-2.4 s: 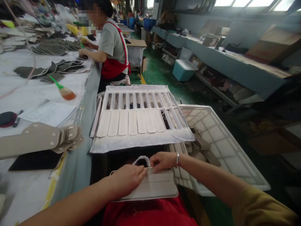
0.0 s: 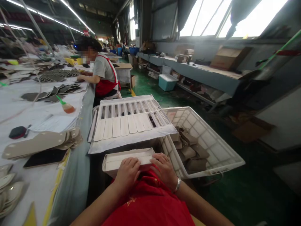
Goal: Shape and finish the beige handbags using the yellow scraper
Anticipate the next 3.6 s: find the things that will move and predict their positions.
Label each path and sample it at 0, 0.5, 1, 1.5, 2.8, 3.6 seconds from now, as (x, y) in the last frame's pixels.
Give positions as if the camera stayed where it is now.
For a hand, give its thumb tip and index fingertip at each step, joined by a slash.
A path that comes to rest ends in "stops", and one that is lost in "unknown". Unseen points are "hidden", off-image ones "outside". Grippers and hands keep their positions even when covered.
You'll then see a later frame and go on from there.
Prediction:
beige handbag: (128, 161) (129, 158) (130, 157) (129, 158) (129, 154) (127, 152)
left hand: (139, 170)/(142, 163) (140, 165)/(142, 164) (140, 161)/(139, 163) (138, 161)/(138, 163) (127, 158)/(127, 159) (112, 158)/(111, 161)
right hand: (153, 166)/(150, 161) (152, 161)/(151, 164) (152, 161)/(154, 157) (147, 159)/(144, 167) (135, 158)/(132, 165) (123, 157)/(120, 167)

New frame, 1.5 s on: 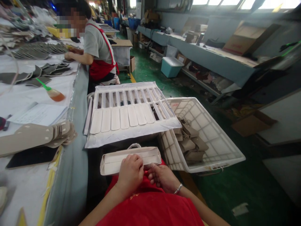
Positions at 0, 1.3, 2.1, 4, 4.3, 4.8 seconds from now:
beige handbag: (131, 161) (131, 156) (129, 154) (136, 174) (136, 163) (139, 161)
yellow scraper: (22, 219) (22, 219) (22, 219) hidden (184, 157) (164, 152)
left hand: (142, 165)/(142, 167) (129, 161)/(129, 163) (111, 162)/(110, 166) (130, 208)/(145, 195) (158, 146)/(158, 147) (157, 134)/(160, 147)
right hand: (152, 163)/(148, 171) (138, 160)/(135, 168) (124, 160)/(121, 170) unknown

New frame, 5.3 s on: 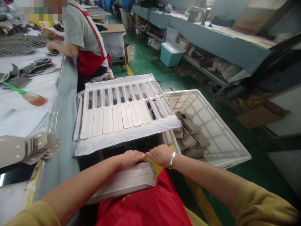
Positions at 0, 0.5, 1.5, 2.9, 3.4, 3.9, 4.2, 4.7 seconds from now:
beige handbag: (123, 180) (125, 181) (119, 184) (121, 179) (117, 179) (116, 182) (116, 180) (116, 184)
yellow scraper: (159, 163) (156, 162) (168, 160) (173, 158) (141, 159) (152, 160) (174, 180) (165, 186)
left hand: (147, 156)/(145, 165) (145, 160)/(144, 163) (133, 164)/(135, 152) (145, 166)/(150, 158) (141, 166)/(142, 168) (151, 195)/(147, 161) (151, 184)/(149, 158) (147, 180)/(151, 156)
right hand: (146, 153)/(152, 158) (142, 156)/(150, 159) (153, 150)/(161, 149) (172, 135)/(164, 151) (146, 142)/(140, 158) (154, 139)/(146, 153) (168, 160)/(168, 160) (157, 183)/(159, 180)

